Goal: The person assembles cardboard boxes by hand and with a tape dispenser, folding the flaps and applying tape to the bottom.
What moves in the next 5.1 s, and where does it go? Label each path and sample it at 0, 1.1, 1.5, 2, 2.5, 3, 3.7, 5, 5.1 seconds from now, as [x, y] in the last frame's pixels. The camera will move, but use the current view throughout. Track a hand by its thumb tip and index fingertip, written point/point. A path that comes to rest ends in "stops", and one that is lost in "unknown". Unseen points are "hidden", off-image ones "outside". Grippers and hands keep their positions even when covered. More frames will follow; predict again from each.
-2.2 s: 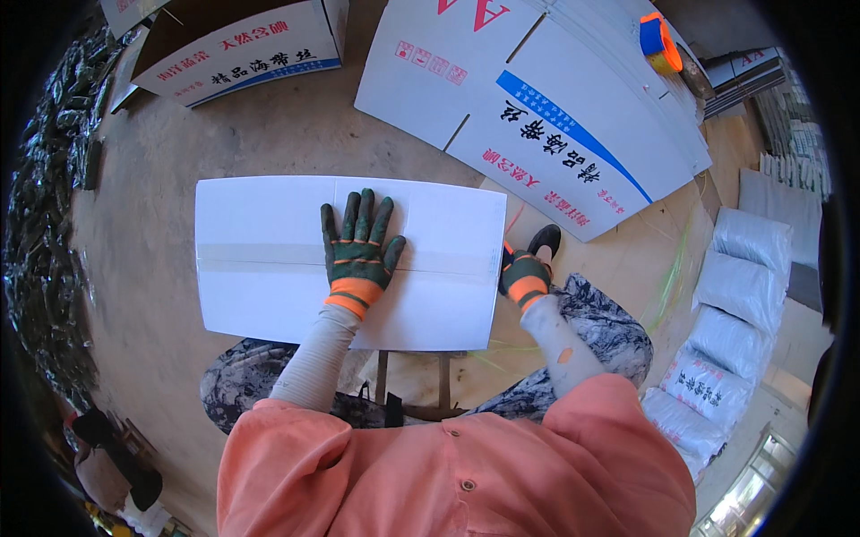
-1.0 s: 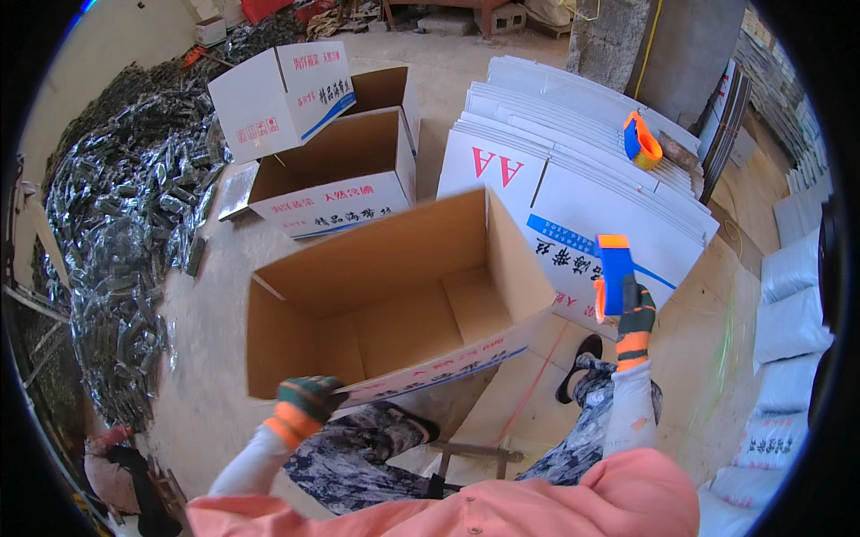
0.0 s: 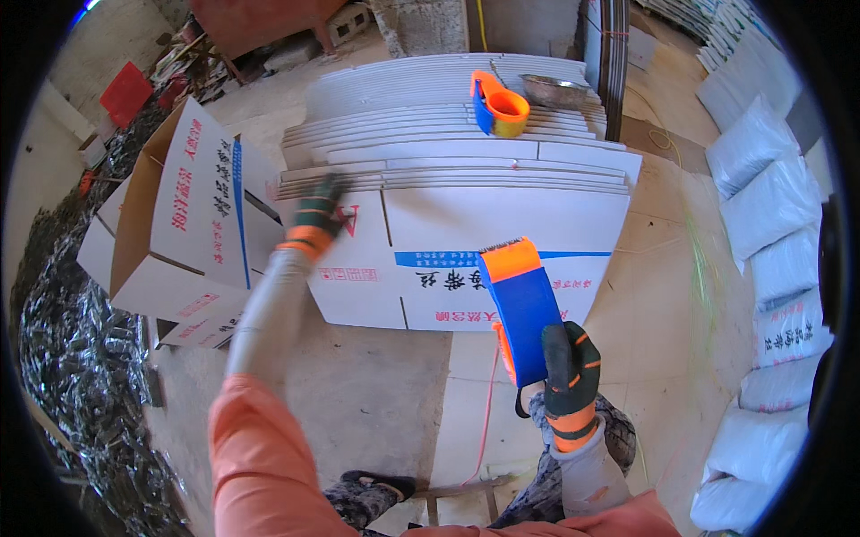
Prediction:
blue and orange tape dispenser: [520, 309] [502, 306] [471, 400] [420, 447] [392, 460] [360, 423] [394, 462] [420, 465] [422, 466]
white printed cardboard box: [450, 258] [358, 419] [345, 433] [376, 421] [395, 433] [384, 447] [385, 437] [375, 447] [379, 445]
left hand: [350, 217]/[341, 180] [340, 464]/[342, 461] [466, 437]/[469, 416] [239, 430]/[215, 420] [284, 431]/[243, 399] outside/[324, 513] [335, 471]/[367, 470] [283, 421]/[277, 413] [339, 423]/[323, 403]
right hand: [550, 335]/[543, 342] [495, 326]/[515, 314] [481, 427]/[491, 405] [440, 468]/[441, 447] [417, 478]/[421, 459] [367, 439]/[385, 420] [401, 472]/[414, 457] [430, 476]/[446, 459] [428, 475]/[448, 456]

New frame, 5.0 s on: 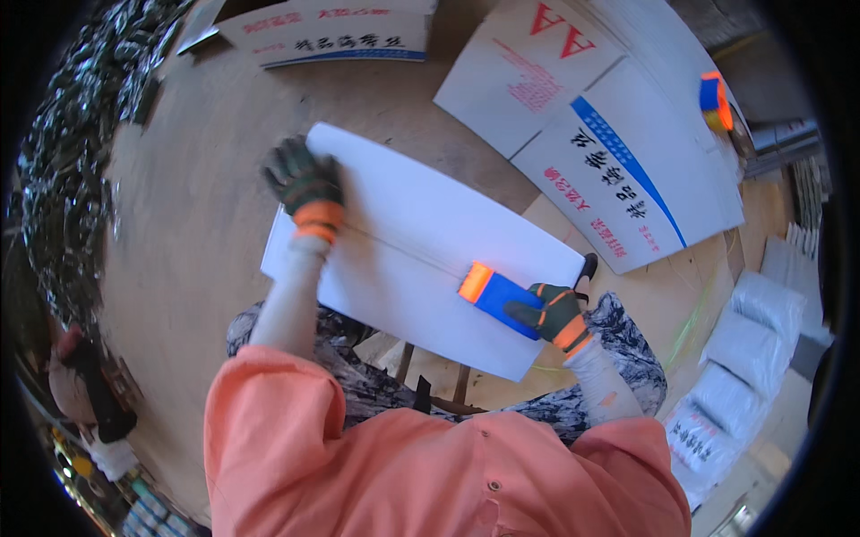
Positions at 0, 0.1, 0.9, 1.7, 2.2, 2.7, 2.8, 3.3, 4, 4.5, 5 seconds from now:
blue and orange tape dispenser: [500, 298] [500, 299] hidden [606, 252] [627, 279] [686, 220] [685, 227] [693, 246] [688, 246] [578, 240] [523, 258]
white printed cardboard box: [423, 252] [426, 252] [435, 253] [398, 186] outside hidden hidden hidden hidden hidden hidden
white printed cardboard box: [585, 141] [585, 141] [585, 141] [585, 141] [585, 141] [585, 141] [585, 141] [584, 140] [435, 198] [376, 248] [400, 235]
left hand: [339, 167]/[328, 154] [412, 203]/[406, 171] [482, 252]/[488, 220] [377, 264]/[389, 230] [135, 390]/[118, 358] unknown
right hand: [513, 315]/[528, 304] [510, 313]/[529, 302] [543, 309]/[546, 310] [612, 265]/[610, 273] [661, 258]/[645, 261] [697, 245]/[682, 243] [694, 252]/[680, 252] [700, 284]/[688, 283] [677, 253]/[676, 253] [579, 271]/[594, 260] [527, 289]/[525, 279]

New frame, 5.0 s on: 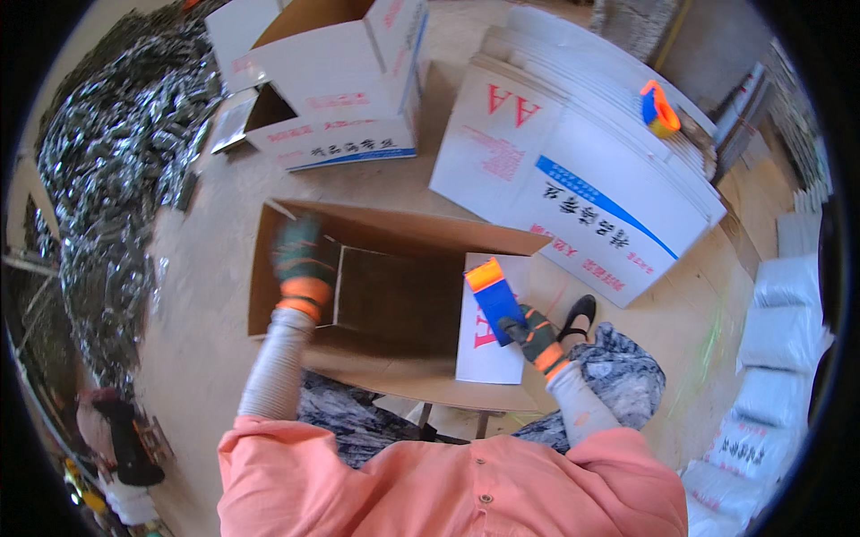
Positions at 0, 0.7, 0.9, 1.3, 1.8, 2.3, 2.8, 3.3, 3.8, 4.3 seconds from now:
blue and orange tape dispenser: [494, 301] [463, 266] [428, 265] [432, 261] [433, 320] [342, 298] [330, 301] [464, 318] [557, 328] [539, 330]
white printed cardboard box: [396, 302] [388, 327] [386, 322] [380, 304] [379, 306] [359, 300] [376, 300] [394, 305] [408, 301] [402, 298]
left hand: [331, 245]/[317, 220] [315, 319]/[307, 279] [321, 349]/[323, 321] [360, 296]/[354, 266] [378, 313]/[386, 320] [263, 279]/[268, 276] [296, 261]/[299, 274] [433, 290]/[431, 262] [434, 285]/[430, 256] [437, 296]/[431, 269]
right hand: [501, 325]/[501, 319] [462, 312]/[474, 293] [435, 282]/[450, 267] [435, 276]/[459, 261] [443, 326]/[455, 320] [346, 305]/[371, 296] [333, 304]/[360, 302] [469, 324]/[489, 313] [559, 331]/[572, 327] [518, 321]/[522, 320]

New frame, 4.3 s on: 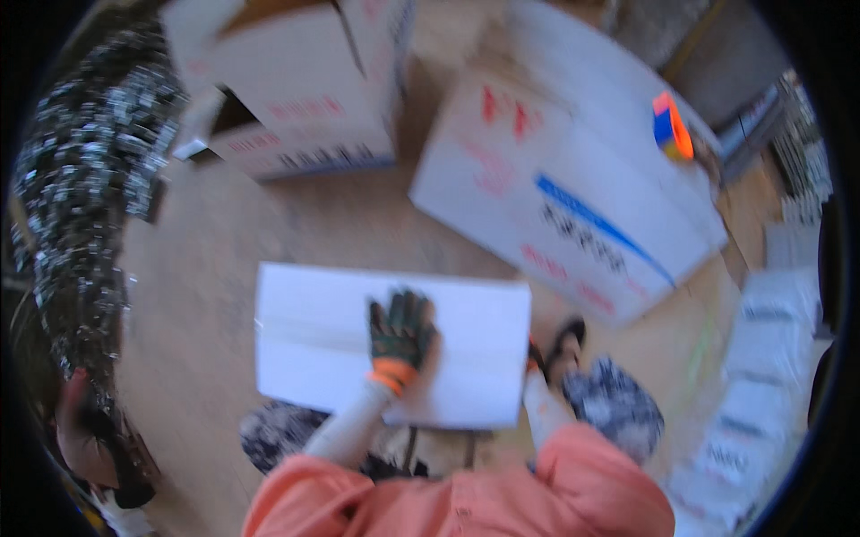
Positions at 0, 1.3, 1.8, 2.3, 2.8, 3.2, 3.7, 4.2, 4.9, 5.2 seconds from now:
blue and orange tape dispenser: [533, 357] [669, 252] [663, 275] [650, 282] [686, 275] [628, 273] [548, 318] [455, 339] [390, 309] [404, 306]
white printed cardboard box: [392, 344] hidden outside hidden hidden hidden hidden hidden hidden hidden
white printed cardboard box: [558, 195] [558, 195] [558, 195] [568, 204] [561, 246] [379, 340] [364, 342] [372, 339] [347, 377] [358, 369]
left hand: [430, 332]/[423, 302] [475, 85]/[496, 65] [569, 165]/[570, 147] [587, 170]/[599, 138] [544, 251]/[556, 235] [395, 353]/[397, 328] [484, 372]/[480, 345] [259, 329]/[235, 303] [296, 368]/[287, 334] [321, 417]/[317, 383]
right hand: [511, 348]/[516, 345] [666, 282]/[661, 281] [668, 306]/[655, 301] [654, 313]/[641, 301] [690, 304]/[679, 289] [616, 287]/[625, 288] [541, 354]/[532, 340] [461, 368]/[463, 352] [414, 353]/[425, 339] [411, 320]/[428, 308]

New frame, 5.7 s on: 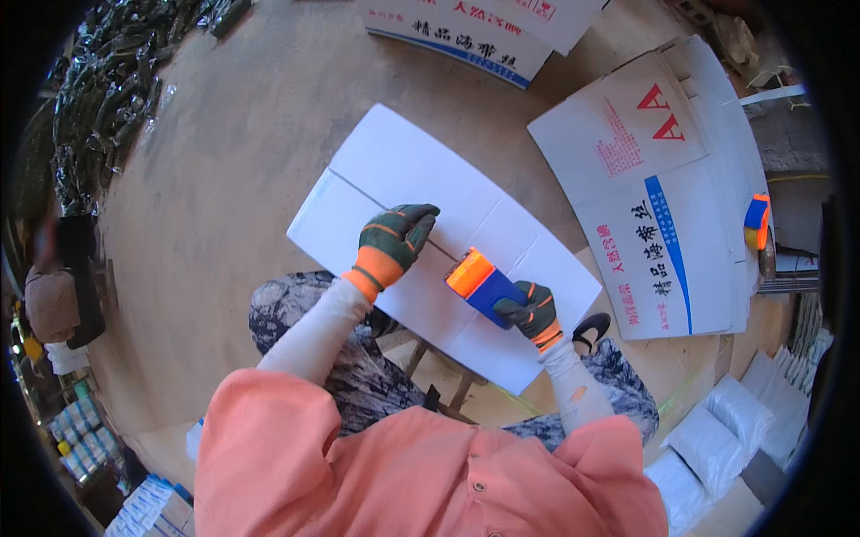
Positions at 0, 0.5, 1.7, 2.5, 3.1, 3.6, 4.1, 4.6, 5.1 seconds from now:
blue and orange tape dispenser: [485, 287] [438, 241] [545, 333] [547, 330] [623, 334] [717, 333] [718, 346] [710, 337] [733, 399]
white printed cardboard box: [443, 250] [430, 237] [476, 261] [470, 247] [701, 1] hidden hidden hidden hidden
white printed cardboard box: [638, 201] [638, 201] [638, 201] [638, 201] [638, 201] [638, 201] [638, 201] [645, 207] [596, 232]
left hand: [429, 226]/[433, 218] [370, 191]/[374, 191] [505, 266]/[518, 231] [496, 266]/[503, 234] unknown
right hand: [495, 301]/[504, 300] [450, 263]/[461, 262] [561, 353]/[568, 342] [525, 317]/[529, 314] [724, 308]/[717, 288] [706, 357]/[705, 342] [712, 371]/[706, 361] [705, 363]/[694, 352] [723, 404]/[722, 392]

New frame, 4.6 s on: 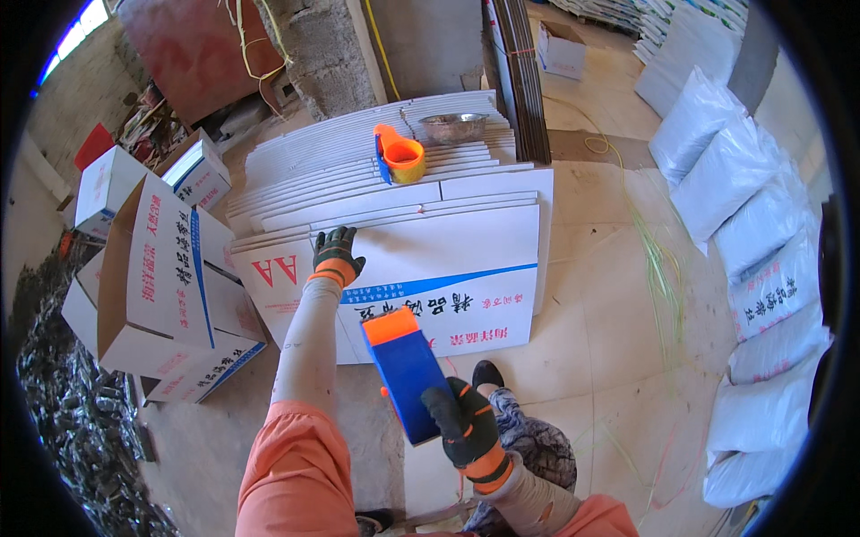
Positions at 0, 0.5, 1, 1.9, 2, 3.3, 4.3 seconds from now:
blue and orange tape dispenser: [407, 372] [562, 310] [359, 414] [347, 486] [348, 486] [316, 493] [257, 508]
white printed cardboard box: [390, 285] [348, 386] [300, 506] [329, 472] [329, 471] [331, 478] [334, 471]
left hand: [361, 260]/[352, 228] [315, 450]/[300, 438] [308, 476]/[333, 473] [252, 505]/[233, 491] [242, 498]/[217, 484] [282, 505]/[298, 504] [234, 485]/[243, 487]
right hand: [426, 399]/[425, 395] [549, 346]/[541, 331] [368, 431]/[380, 419] [363, 501]/[362, 485] [364, 502]/[363, 485] [322, 500]/[333, 492] [262, 514]/[268, 497]

